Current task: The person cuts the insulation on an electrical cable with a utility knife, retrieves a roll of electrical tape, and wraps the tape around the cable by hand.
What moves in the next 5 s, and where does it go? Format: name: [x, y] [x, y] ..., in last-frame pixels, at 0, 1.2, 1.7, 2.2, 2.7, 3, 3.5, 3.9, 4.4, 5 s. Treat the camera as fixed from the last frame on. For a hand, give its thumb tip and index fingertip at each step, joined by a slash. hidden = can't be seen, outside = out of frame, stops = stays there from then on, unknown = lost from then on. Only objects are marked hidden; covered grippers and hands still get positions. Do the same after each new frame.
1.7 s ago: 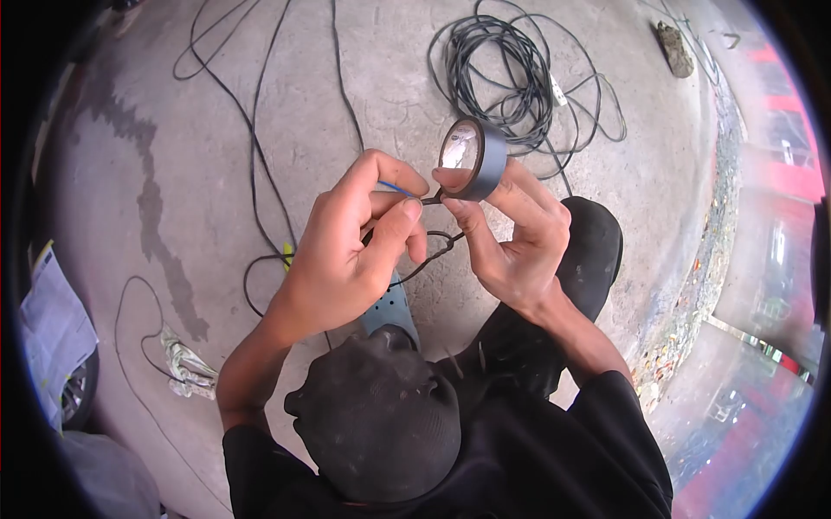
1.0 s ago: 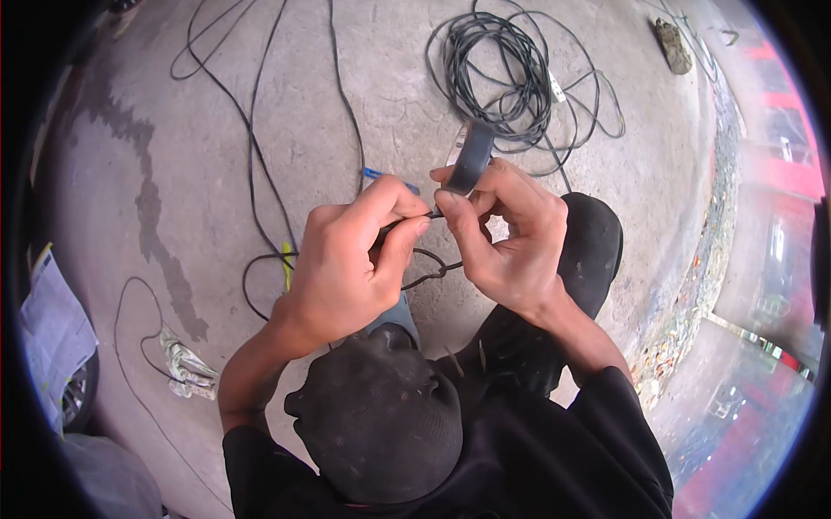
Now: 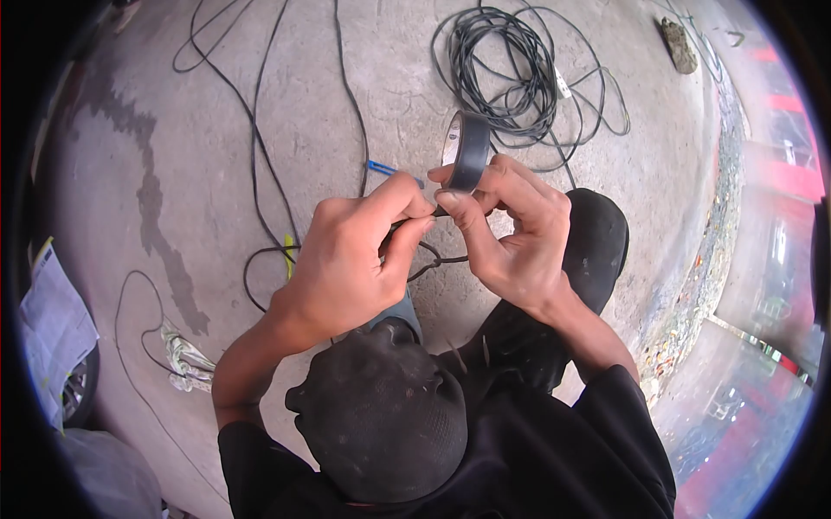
roll of black electrical tape: [466, 152] [419, 204] [438, 249] [475, 193] [479, 158] [481, 159] [458, 161] [434, 175] [421, 213] [434, 235]
long black electrical cable: [438, 213] [429, 193] [435, 200] [434, 203] [441, 206] [442, 210] [444, 212] [436, 212] [432, 194] [417, 196]
left hand: [419, 222]/[414, 218] [399, 198]/[408, 190] [415, 196]/[425, 203] [422, 201]/[435, 209] [423, 216]/[430, 216] [422, 217]/[426, 212] [409, 215]/[431, 195] [411, 207]/[424, 194] [415, 195]/[416, 202] [410, 190]/[409, 205]
right hand: [452, 198]/[449, 183] [451, 224]/[453, 175] [457, 243]/[456, 228] [448, 214]/[450, 167] [457, 196]/[474, 199] [454, 190]/[469, 193] [447, 190]/[443, 193] [440, 189]/[434, 209] [460, 212]/[466, 206] [442, 272]/[423, 231]

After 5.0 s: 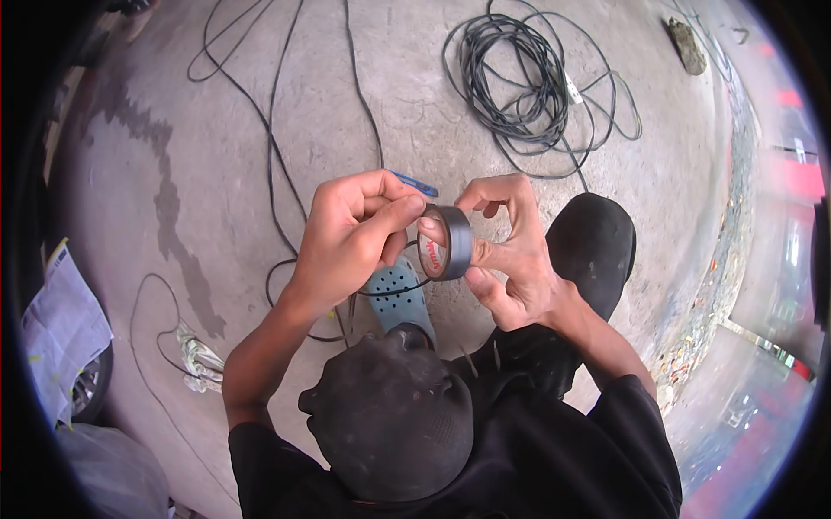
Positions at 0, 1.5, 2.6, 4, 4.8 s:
roll of black electrical tape: [444, 243] [480, 166] [434, 208] [466, 179] [482, 186]
long black electrical cable: [427, 205] [449, 228] [439, 224] [451, 218] [457, 237]
left hand: [420, 200]/[419, 214] [423, 234]/[433, 220] [415, 228]/[420, 220] [440, 221]/[441, 231] [440, 241]/[438, 234]
right hand: [452, 279]/[432, 239] [461, 201]/[466, 198] [457, 204]/[474, 182] [459, 222]/[459, 192] [463, 212]/[482, 222]

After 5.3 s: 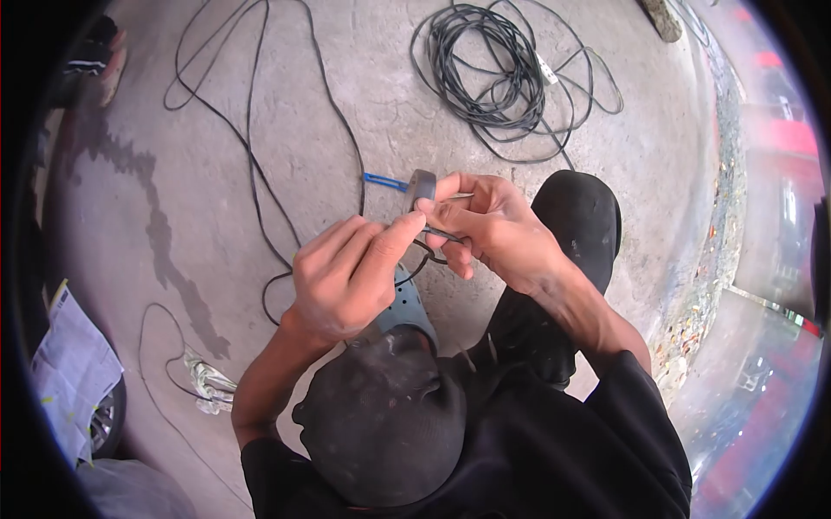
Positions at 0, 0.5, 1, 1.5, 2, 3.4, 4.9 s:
roll of black electrical tape: [421, 189] [407, 207] [403, 236] [423, 174] [445, 169] [432, 169] [421, 208]
long black electrical cable: [432, 231] [406, 202] [395, 189] [416, 214] [420, 216] [421, 224] [420, 198]
left hand: [383, 232]/[407, 215] [381, 208]/[393, 209] [377, 190]/[388, 195] [404, 218]/[409, 222] [412, 222]/[413, 224] [407, 236]/[406, 222] [398, 202]/[407, 204]
right hand: [429, 202]/[441, 211] [437, 225]/[441, 214] [429, 281]/[417, 246] [432, 219]/[427, 185] [430, 209]/[450, 202] [421, 194]/[423, 202] [441, 240]/[445, 208]

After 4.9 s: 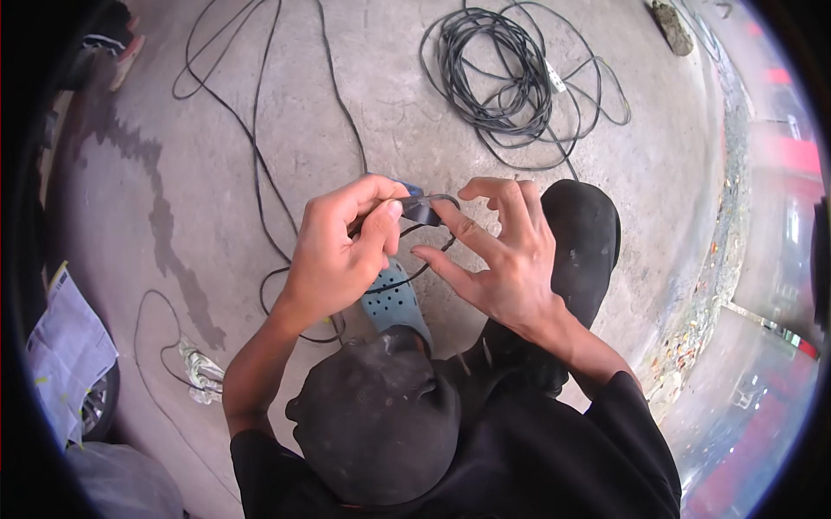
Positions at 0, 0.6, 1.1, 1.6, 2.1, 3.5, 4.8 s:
roll of black electrical tape: [419, 210] [431, 214] [458, 174] [457, 176] [443, 186] [421, 244] [433, 212]
long black electrical cable: [418, 200] [408, 213] [435, 219] [438, 226] [439, 227] [419, 197] [411, 220]
left hand: [396, 203]/[405, 205] [403, 212]/[413, 212] [425, 226]/[430, 229] [422, 234]/[425, 227] [416, 231]/[423, 217] [404, 199]/[406, 205] [412, 220]/[414, 235]
right hand: [438, 243]/[443, 211] [446, 267]/[420, 221] [445, 216]/[440, 199] [444, 209]/[439, 199] [440, 205]/[428, 210] [429, 284]/[437, 251] [448, 234]/[421, 211]

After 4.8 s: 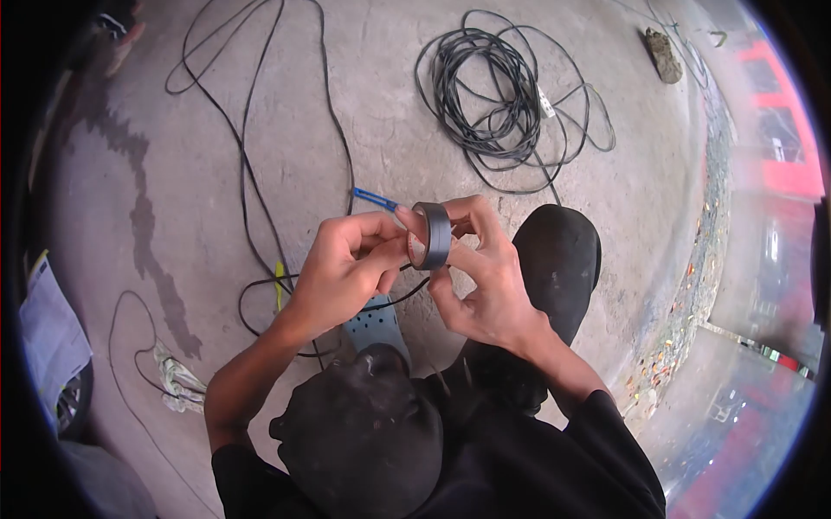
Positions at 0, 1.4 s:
roll of black electrical tape: [430, 236] [450, 215]
long black electrical cable: [406, 243] [433, 269]
left hand: [407, 243]/[408, 257] [410, 271]/[416, 262]
right hand: [443, 258]/[419, 234] [432, 235]/[421, 239]

